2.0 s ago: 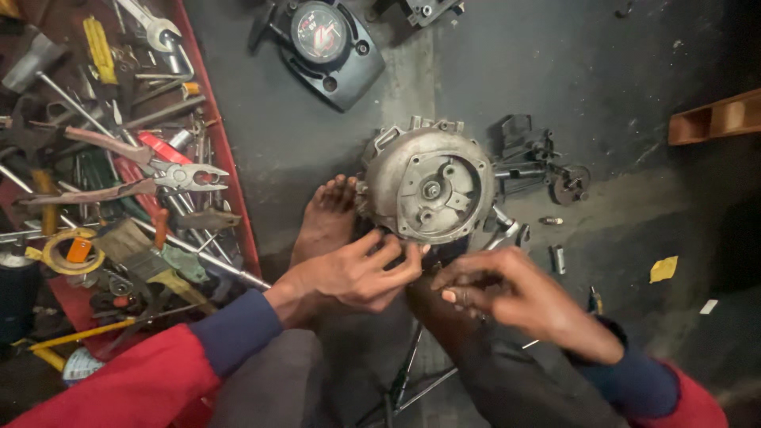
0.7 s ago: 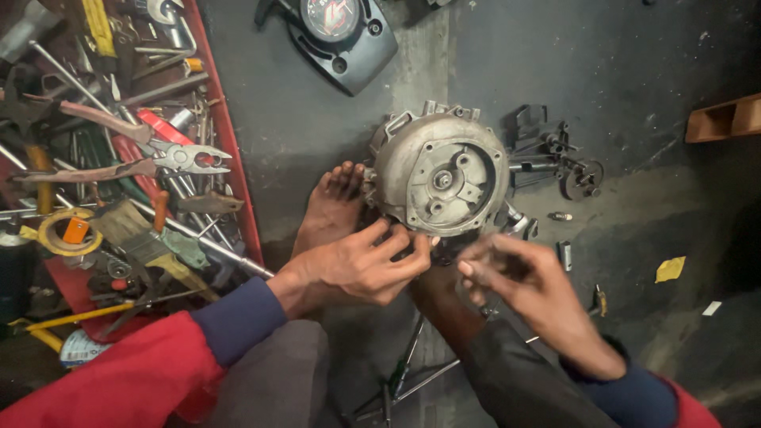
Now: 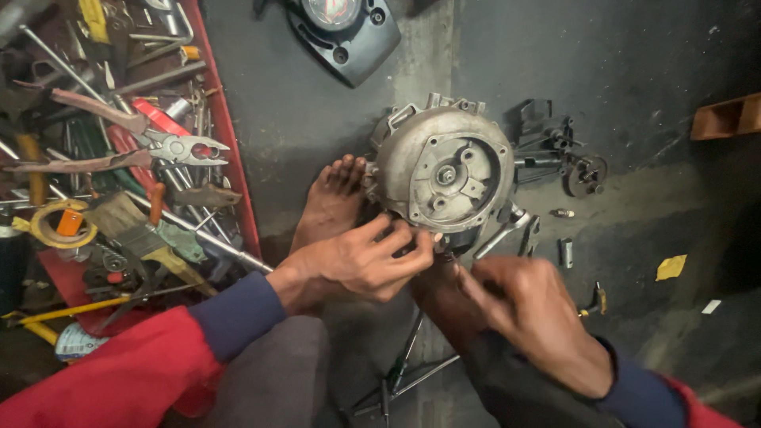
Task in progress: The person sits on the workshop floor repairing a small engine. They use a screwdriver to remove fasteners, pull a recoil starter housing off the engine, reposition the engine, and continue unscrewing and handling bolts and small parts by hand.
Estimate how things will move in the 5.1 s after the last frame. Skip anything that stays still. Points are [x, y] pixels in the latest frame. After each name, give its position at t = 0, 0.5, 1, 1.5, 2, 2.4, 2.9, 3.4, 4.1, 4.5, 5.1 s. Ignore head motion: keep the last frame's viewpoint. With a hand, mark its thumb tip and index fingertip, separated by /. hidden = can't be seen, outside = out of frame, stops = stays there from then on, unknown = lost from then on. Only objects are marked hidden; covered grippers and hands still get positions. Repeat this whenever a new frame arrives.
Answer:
right hand: [463, 282]/[474, 279] [482, 298]/[471, 275] [474, 295]/[473, 272] [479, 283]/[474, 259] [472, 286]/[461, 262] [479, 276]/[474, 259] [467, 291]/[448, 274] [479, 278]/[466, 262] [472, 284]/[461, 258] [483, 286]/[474, 265] [473, 291]/[466, 269]

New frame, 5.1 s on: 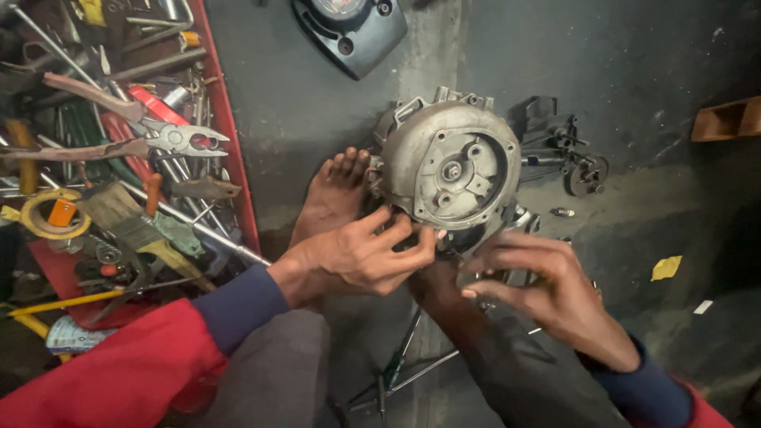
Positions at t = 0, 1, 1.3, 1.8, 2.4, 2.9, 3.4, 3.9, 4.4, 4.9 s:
small silver engine block: [448, 169] [442, 170] [440, 170] [434, 169] [427, 167] [414, 168] [409, 169] [406, 168] [406, 169] [399, 170]
small L-shaped hex key: [459, 260] [458, 260] [458, 260] [458, 260] hidden hidden [441, 255] [440, 251] [440, 247] [436, 252]
left hand: [409, 256]/[430, 234] [405, 254]/[424, 238] [402, 256]/[419, 233] [401, 255]/[417, 238] [474, 289]/[489, 264] [454, 286]/[468, 272] [399, 299]/[441, 279] [439, 273]/[441, 270] [419, 296]/[448, 272] [419, 303]/[433, 280]
right hand: [473, 289]/[466, 267] [466, 254]/[482, 222] [470, 245]/[481, 221] [462, 245]/[472, 223] [464, 256]/[470, 221] [460, 253]/[462, 223] [449, 250]/[454, 226] [447, 250]/[452, 224] [445, 248]/[451, 223] [437, 248]/[444, 223]

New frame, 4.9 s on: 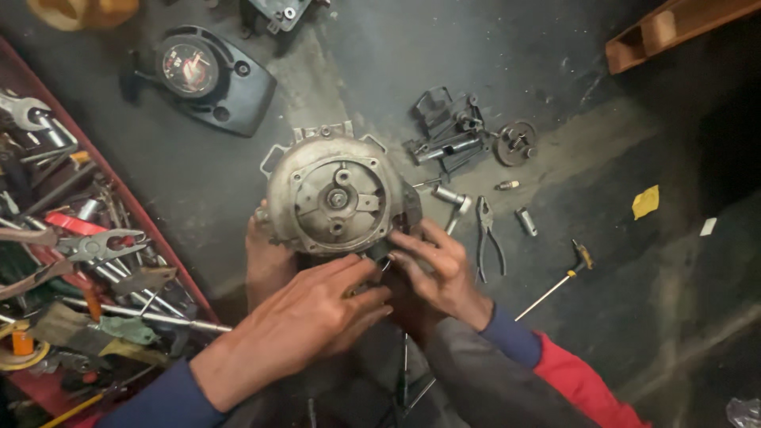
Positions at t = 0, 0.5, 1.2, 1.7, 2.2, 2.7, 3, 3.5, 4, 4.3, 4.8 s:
left hand: [377, 322]/[385, 295] [361, 285]/[376, 276] [353, 331]/[380, 304] [352, 288]/[376, 271] [372, 320]/[387, 296] [355, 325]/[386, 295] [357, 326]/[385, 299] [362, 295]/[382, 279] [377, 303]/[388, 283] [361, 315]/[390, 280] [355, 329]/[376, 301]

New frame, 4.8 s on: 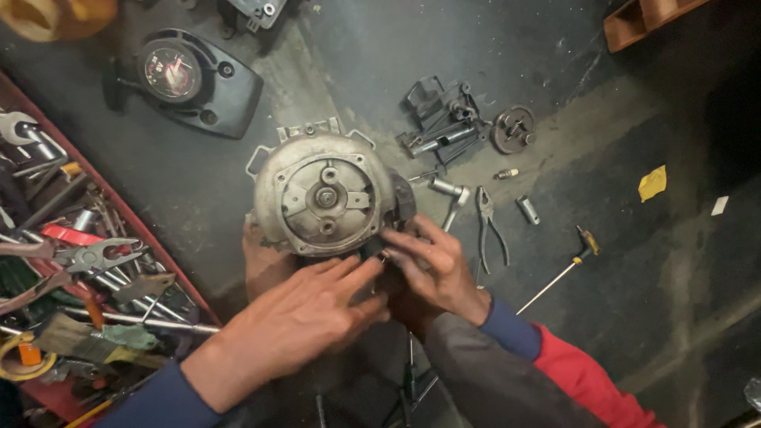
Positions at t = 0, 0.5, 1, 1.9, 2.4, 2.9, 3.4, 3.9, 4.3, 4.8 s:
small silver engine block: [326, 196] [325, 196] [326, 195] [327, 195] [326, 196] [327, 196] [328, 195] [324, 193] [324, 193] [341, 188]
small L-shaped hex key: [384, 262] [378, 266] [377, 273] [376, 286] [383, 265] [378, 261] [372, 256] [364, 250] [414, 255] [380, 257]
left hand: [356, 327]/[376, 298] [333, 314]/[371, 285] [384, 291]/[377, 259] [328, 323]/[354, 289] [358, 307]/[382, 291] [371, 292]/[389, 277] [391, 290]/[397, 280] [348, 262]/[351, 250] [385, 272]/[393, 251] [358, 266]/[353, 235]
right hand: [394, 255]/[386, 231] [392, 257]/[383, 232] [396, 256]/[387, 231] [392, 255]/[386, 231] [396, 255]/[390, 231] [399, 255]/[392, 231] [401, 255]/[394, 230] [402, 255]/[395, 225] [425, 269]/[424, 243] [403, 270]/[402, 257]

